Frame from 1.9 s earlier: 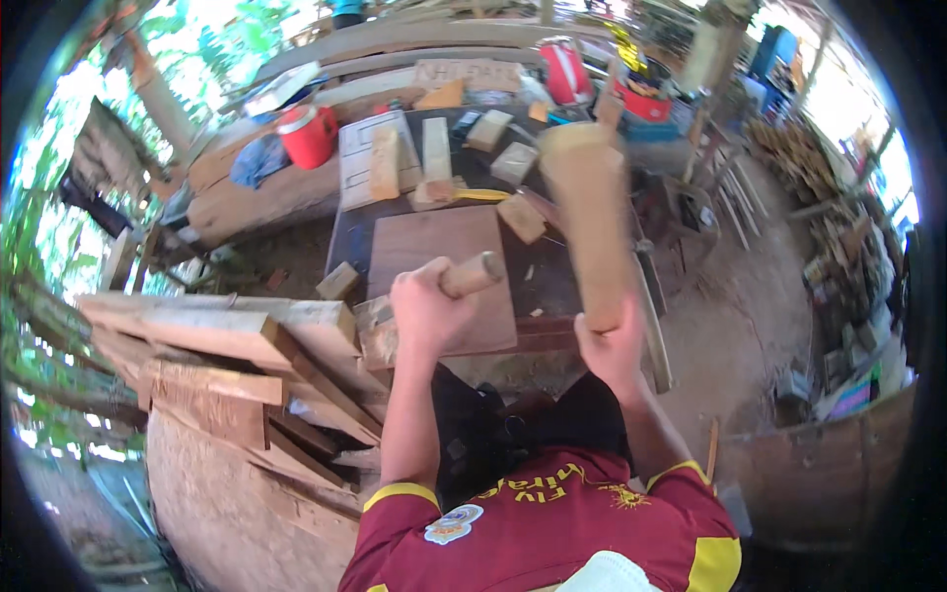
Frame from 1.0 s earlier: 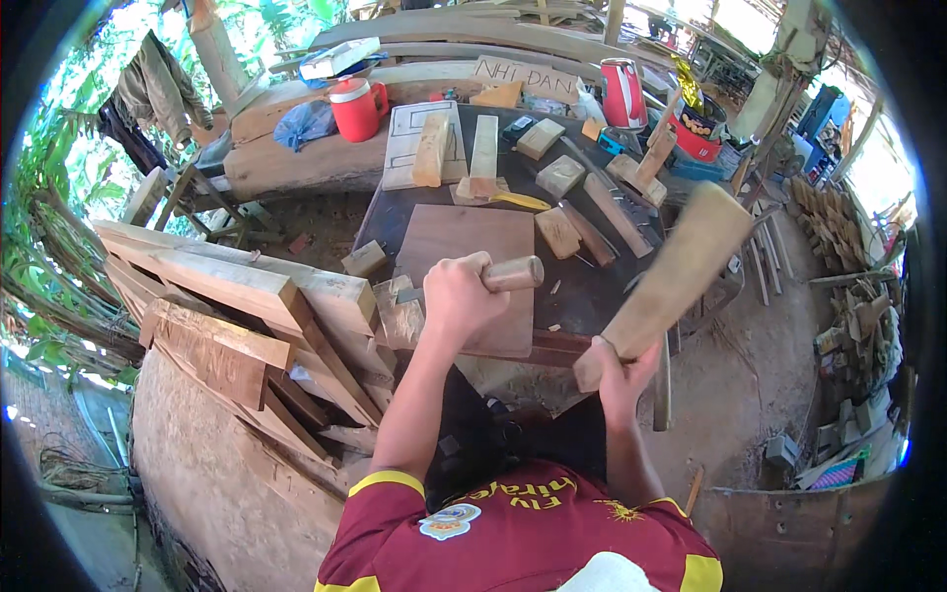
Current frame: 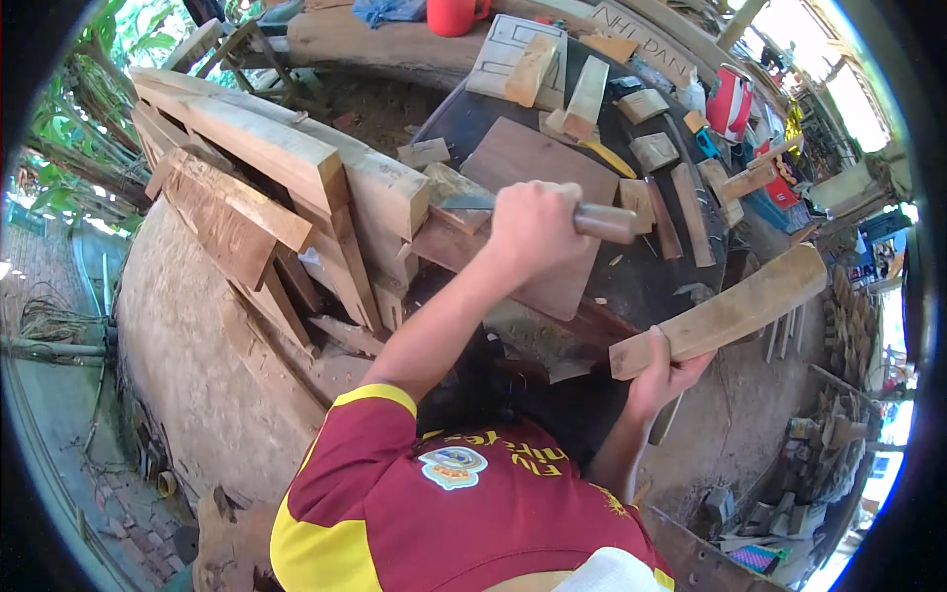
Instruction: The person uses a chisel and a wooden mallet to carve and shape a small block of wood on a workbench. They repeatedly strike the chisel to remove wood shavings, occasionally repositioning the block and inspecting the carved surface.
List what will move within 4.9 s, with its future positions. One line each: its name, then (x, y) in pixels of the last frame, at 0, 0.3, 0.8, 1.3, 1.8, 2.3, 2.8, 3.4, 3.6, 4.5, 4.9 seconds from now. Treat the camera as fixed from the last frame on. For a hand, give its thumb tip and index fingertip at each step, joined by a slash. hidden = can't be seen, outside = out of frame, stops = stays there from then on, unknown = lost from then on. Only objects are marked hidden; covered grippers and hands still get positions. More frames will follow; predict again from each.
wooden-handled chisel: (540, 213) (533, 252) (435, 310) (503, 306) (562, 265) (561, 234) (550, 209) (485, 281) (431, 266) (434, 318) (522, 312)
long wooden mallet bar: (722, 318) (706, 314) (683, 301) (677, 292) (684, 290) (703, 303) (757, 322) (720, 292) (633, 247) (605, 235) (605, 235)
rough chiseled wood block: (456, 195) (456, 195) (464, 223) (459, 228) (458, 231) (457, 225) (457, 219) (463, 212) (463, 212) (474, 232) (458, 229)
left hand: (573, 226)/(565, 215) (566, 254)/(551, 246) (467, 307)/(454, 301) (549, 308)/(541, 302) (587, 293)/(587, 273) (591, 253)/(586, 237) (585, 223)/(576, 209) (522, 276)/(512, 266) (475, 251)/(436, 246) (462, 300)/(451, 303) (577, 327)/(547, 320)
right hand: (655, 330)/(706, 320) (636, 344)/(685, 327) (615, 345)/(660, 325) (612, 344)/(656, 321) (615, 345)/(661, 318) (634, 348)/(680, 327) (701, 324)/(747, 321) (658, 336)/(705, 318) (617, 316)/(663, 277) (484, 261)/(535, 179) (565, 269)/(618, 220)

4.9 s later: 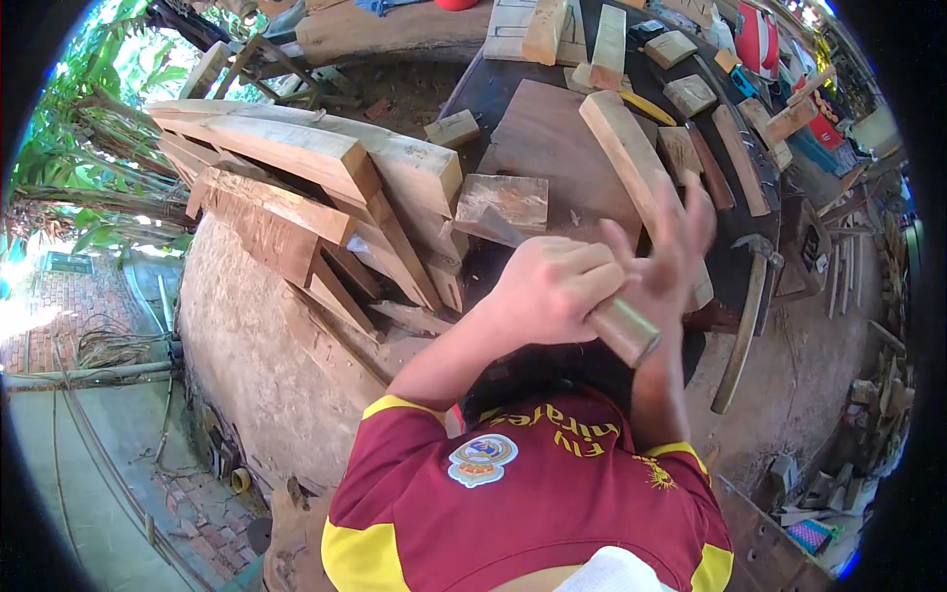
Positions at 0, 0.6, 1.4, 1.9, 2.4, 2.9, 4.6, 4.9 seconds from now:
wooden-handled chisel: (570, 281) (583, 234) (571, 219) (566, 360) (673, 335) (759, 293) (724, 243) (724, 243)
long wooden mallet bar: (647, 185) (801, 247) (726, 213) (646, 196) (651, 180) stops
left hand: (629, 294)/(596, 288) (612, 252)/(610, 232) (603, 219)/(587, 208) (611, 341)/(585, 336) (680, 361)/(674, 315) (565, 225)/(561, 197) (579, 204)/(576, 176) (572, 214)/(577, 187)
right hand: (614, 231)/(663, 173) (715, 285)/(754, 268) (687, 296)/(728, 259) (638, 257)/(661, 200) (641, 356)/(645, 339) (736, 328)/(755, 283) (729, 340)/(729, 333) (672, 343)/(680, 333)

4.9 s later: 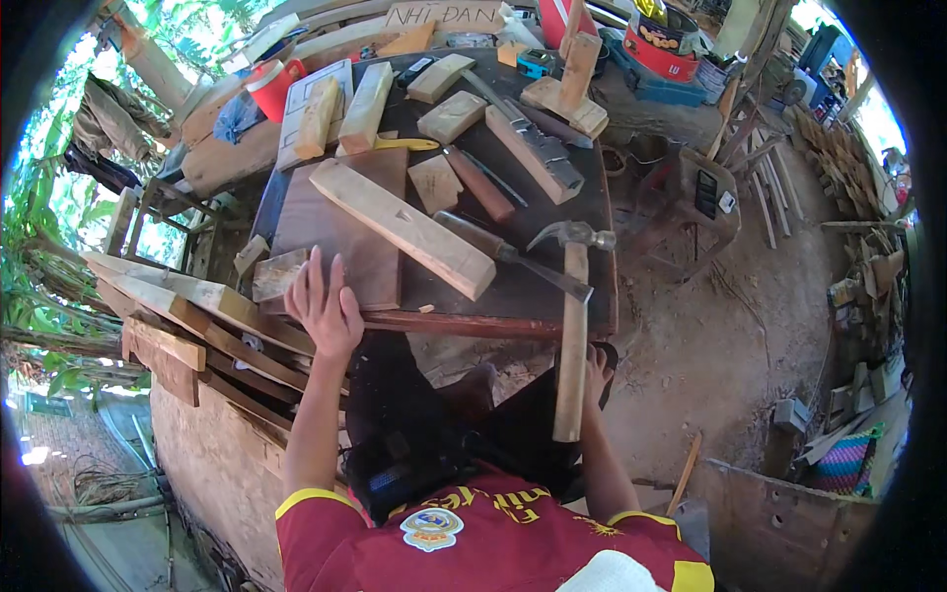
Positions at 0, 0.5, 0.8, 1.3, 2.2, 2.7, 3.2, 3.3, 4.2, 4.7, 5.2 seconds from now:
small orange wood block with nail: (509, 55) (509, 55) (509, 55) (509, 55) (509, 55) (509, 55) (509, 55) (509, 55) (509, 55) (537, 56) (466, 44)
left hand: (344, 295)/(341, 268) (455, 415)/(457, 402) (462, 428)/(468, 417) (458, 413)/(457, 404) (484, 422)/(488, 412) (415, 369)/(410, 349) (404, 393)/(403, 376) (412, 376)/(411, 360) (419, 328)/(413, 318) (421, 340)/(414, 332) (419, 321)/(413, 317)
right hand: (567, 363)/(575, 349) (565, 365)/(582, 350) (575, 366)/(588, 355) (595, 378)/(607, 372) (605, 400)/(611, 399) (593, 404)/(598, 404) (590, 412)/(591, 413) (604, 405)/(603, 407) (512, 76)/(521, 51) (533, 61)/(546, 34) (468, 53)/(462, 25)

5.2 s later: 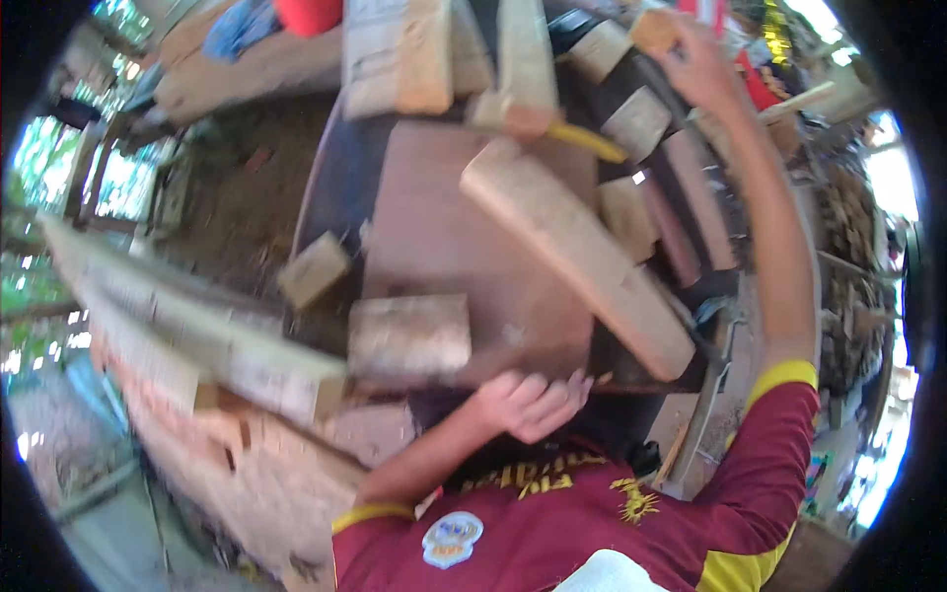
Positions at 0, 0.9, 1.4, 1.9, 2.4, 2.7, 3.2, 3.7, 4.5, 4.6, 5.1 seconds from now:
wooden-handled chisel: (675, 306) (675, 306) (675, 306) (675, 306) (675, 306) (675, 306) (675, 306) (675, 306) (709, 276) (761, 275) (629, 422)
long wooden mallet bar: (577, 255) (577, 255) (571, 216) (718, 225) (568, 220) (543, 216) (554, 234) stops
rough chiseled wood block: (408, 334) (408, 334) (408, 334) (408, 334) (408, 334) (408, 334) (428, 312) (408, 324) (410, 356) (393, 373) (397, 374)
small orange wood block with nail: (654, 33) (430, 336) (430, 336) (434, 326) (496, 362) (542, 355) stops
left hand: (575, 379)/(575, 379) (440, 401)/(416, 390) (454, 333)/(365, 303) (467, 331)/(375, 310) (503, 373)/(465, 353) (532, 380)/(525, 340) (401, 342)/(430, 264) (425, 273)/(331, 287) (439, 354)/(398, 322) (439, 362)/(417, 328) (516, 448)/(524, 445)
right hand: (650, 44)/(654, 8) (578, 316)/(586, 245) (618, 317)/(638, 253) (656, 379)/(705, 321) (621, 307)/(629, 240) (622, 286)/(638, 221) (714, 394)/(742, 371) (685, 403)/(715, 372) (697, 279)/(714, 237) (747, 286)/(776, 237) (669, 455)/(718, 410)

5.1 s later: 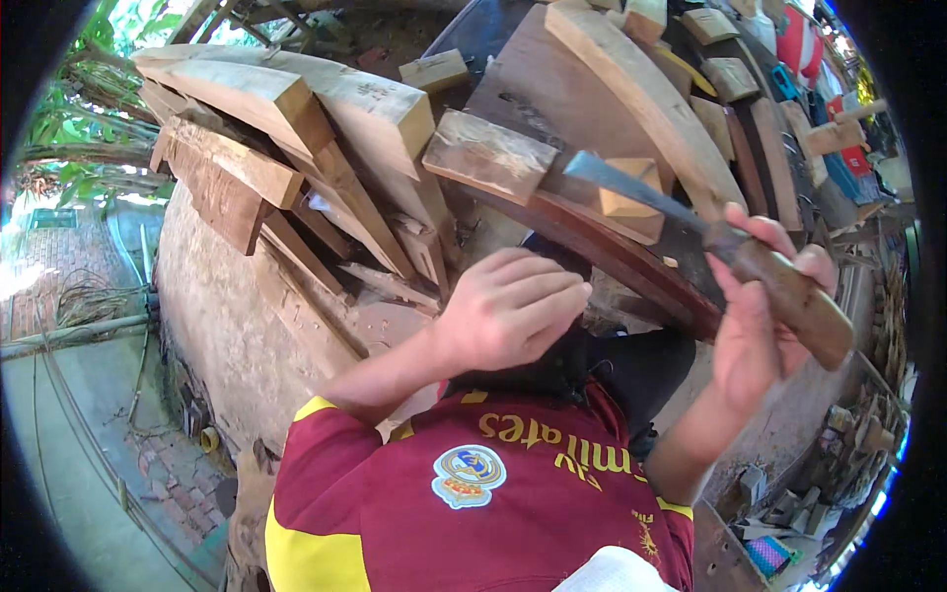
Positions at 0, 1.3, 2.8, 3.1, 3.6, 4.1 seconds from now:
wooden-handled chisel: (718, 240) (614, 211) (601, 162) (602, 151) (599, 145) (587, 139)
long wooden mallet bar: (657, 107) (645, 98) (798, 237) (753, 225) (786, 271) (742, 208)
left hand: (572, 298)/(586, 288) (685, 227)/(661, 213) (666, 185)/(658, 165) (661, 170)/(648, 148) (653, 163)/(642, 143) (642, 160)/(630, 138)
right hand: (756, 292)/(802, 249) (685, 175)/(718, 141) (714, 310)/(779, 306) (689, 309)/(758, 296) (693, 306)/(764, 299) (681, 301)/(750, 279)

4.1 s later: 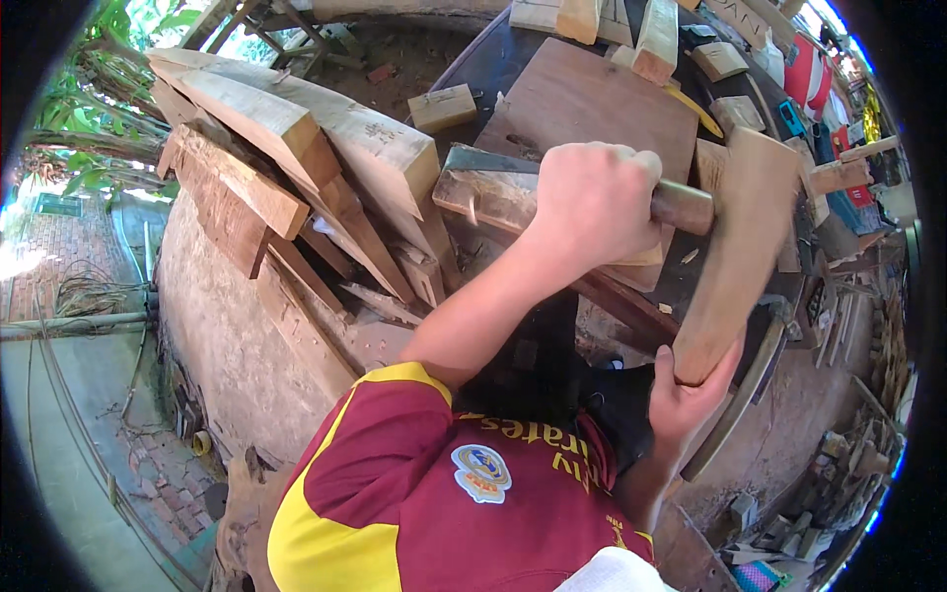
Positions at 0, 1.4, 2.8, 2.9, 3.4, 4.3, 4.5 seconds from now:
wooden-handled chisel: (589, 184) (463, 296) (455, 268) (454, 256) (441, 241) (443, 280) (459, 301)
long wooden mallet bar: (738, 255) (715, 206) (705, 250) stops
brown plywood board: (584, 133) (584, 133) (587, 153) (589, 154) (590, 149) (573, 172) (574, 171)
left hand: (641, 208)/(631, 187) (506, 298)/(494, 283) (482, 263)/(489, 188) (470, 252)/(483, 183) (467, 238)/(473, 175) (462, 277)/(471, 220) (499, 295)/(507, 254)
right hand: (673, 344)/(742, 325) (703, 295)/(743, 245) (610, 284)/(652, 254) (610, 283)/(652, 251) (567, 261)/(640, 221) (574, 297)/(622, 271) (647, 321)/(688, 296)

